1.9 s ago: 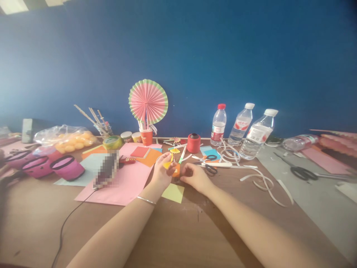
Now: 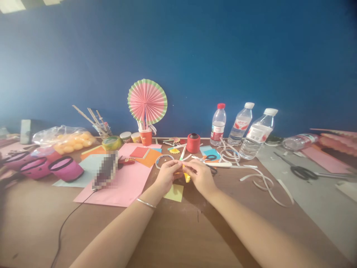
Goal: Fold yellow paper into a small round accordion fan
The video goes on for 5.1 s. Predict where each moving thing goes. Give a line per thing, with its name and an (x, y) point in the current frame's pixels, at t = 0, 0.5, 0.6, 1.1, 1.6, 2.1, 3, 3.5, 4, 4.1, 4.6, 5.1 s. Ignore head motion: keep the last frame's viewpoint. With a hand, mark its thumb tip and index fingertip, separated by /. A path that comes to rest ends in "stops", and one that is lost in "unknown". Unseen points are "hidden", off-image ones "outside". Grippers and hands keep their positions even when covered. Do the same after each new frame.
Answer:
yellow pleated paper fan piece: (187, 176) (178, 175) (178, 174) (181, 168) (189, 160) (188, 160) stops
left hand: (182, 163)/(182, 165) (183, 165)/(181, 163) (183, 165)/(182, 162) (181, 164)/(181, 160) (182, 165)/(181, 155) (184, 163)/(180, 159) (185, 164)/(180, 158) (185, 164)/(182, 159) (186, 163)/(183, 160) stops
right hand: (186, 168)/(181, 164) (191, 163)/(182, 163) (190, 166)/(184, 159) (185, 173)/(179, 173) (189, 164)/(191, 161) (189, 163)/(191, 154) (190, 161)/(190, 159) (189, 163)/(189, 160) stops

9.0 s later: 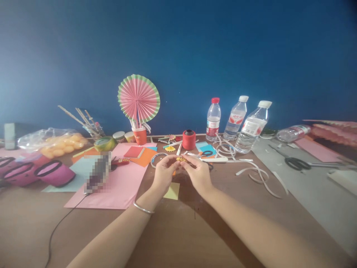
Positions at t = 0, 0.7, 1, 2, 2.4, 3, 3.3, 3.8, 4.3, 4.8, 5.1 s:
yellow pleated paper fan piece: (181, 159) (182, 160) (181, 160) (178, 162) (186, 156) (187, 154) (189, 153) (187, 154) (189, 155) stops
yellow pleated paper fan piece: (170, 148) (170, 148) (170, 148) (170, 148) (170, 148) (170, 146) (170, 145) (174, 151) (177, 147) (180, 150) (180, 149)
left hand: (180, 162)/(179, 158) (180, 164)/(184, 159) (179, 165)/(184, 158) (177, 165)/(176, 165) (170, 160)/(173, 157) (172, 148)/(172, 147) (171, 150)/(171, 147) (174, 152)/(172, 151) (181, 155)/(179, 153) (185, 159)/(185, 156) (186, 158)/(185, 155)
right hand: (183, 162)/(181, 155) (182, 163)/(185, 159) (182, 164)/(184, 156) (181, 164)/(183, 160) (188, 157)/(188, 154) (188, 155)/(188, 155) (189, 154)/(191, 154) (188, 155)/(189, 154) (189, 157)/(192, 154) (188, 158)/(189, 156) (188, 157)/(188, 158)

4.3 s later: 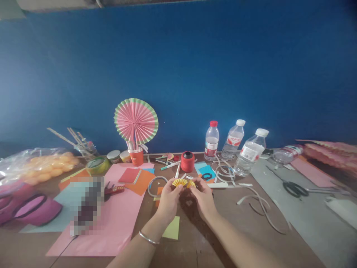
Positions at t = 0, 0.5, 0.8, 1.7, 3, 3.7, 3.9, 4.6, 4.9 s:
yellow pleated paper fan piece: (190, 184) (191, 185) (191, 186) (195, 184) hidden hidden (188, 195) stops
yellow pleated paper fan piece: (180, 182) (183, 185) (182, 185) (178, 177) (178, 218) stops
thin white tape roll: (157, 186) (157, 186) (157, 186) (157, 186) (161, 186) (174, 188) (165, 181) (180, 186) (175, 179)
pale yellow tape scrap: hidden hidden hidden hidden hidden hidden (184, 183) (209, 166) (209, 166)
left hand: (182, 185)/(180, 182) (186, 189)/(186, 184) (187, 188)/(186, 183) (176, 181)/(174, 179) (160, 197)/(162, 201) (173, 198)/(175, 197) (162, 187)/(162, 185) (176, 199)/(176, 197) (171, 194)/(170, 193)
right hand: (191, 186)/(193, 182) (189, 187)/(190, 184) (189, 186)/(189, 186) (192, 185)/(191, 181) (174, 217)/(170, 216) (185, 195)/(182, 195) (194, 186)/(192, 185) (184, 197)/(184, 200) (195, 186)/(192, 186)

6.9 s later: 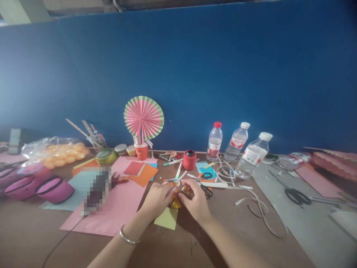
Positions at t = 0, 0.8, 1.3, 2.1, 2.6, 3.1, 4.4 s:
yellow pleated paper fan piece: (176, 203) (176, 203) (176, 203) (176, 196) (173, 193) (175, 189) hidden
thin white tape roll: (173, 185) (174, 187) (167, 180) stops
left hand: (172, 189)/(172, 196) (174, 191)/(173, 201) (163, 187)/(170, 182) (172, 198)/(181, 194) (173, 188)/(170, 183) (176, 189)/(174, 185) (179, 191)/(181, 187)
right hand: (183, 193)/(182, 183) (180, 196)/(180, 199) (174, 208)/(177, 180) (182, 193)/(189, 175) (185, 191)/(185, 189) (178, 195)/(178, 197) (182, 191)/(181, 194)

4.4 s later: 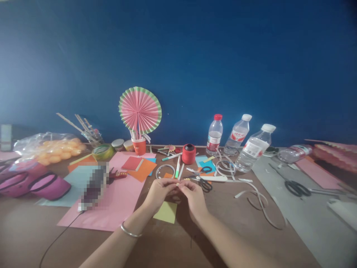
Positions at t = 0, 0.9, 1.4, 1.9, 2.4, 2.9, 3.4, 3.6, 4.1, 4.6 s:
left hand: (178, 185)/(180, 182) (178, 186)/(180, 183) (179, 188)/(180, 185) (174, 185)/(174, 179) (170, 180)/(170, 178) (169, 184)/(173, 183) (170, 183)/(172, 182) (171, 181)/(170, 178) stops

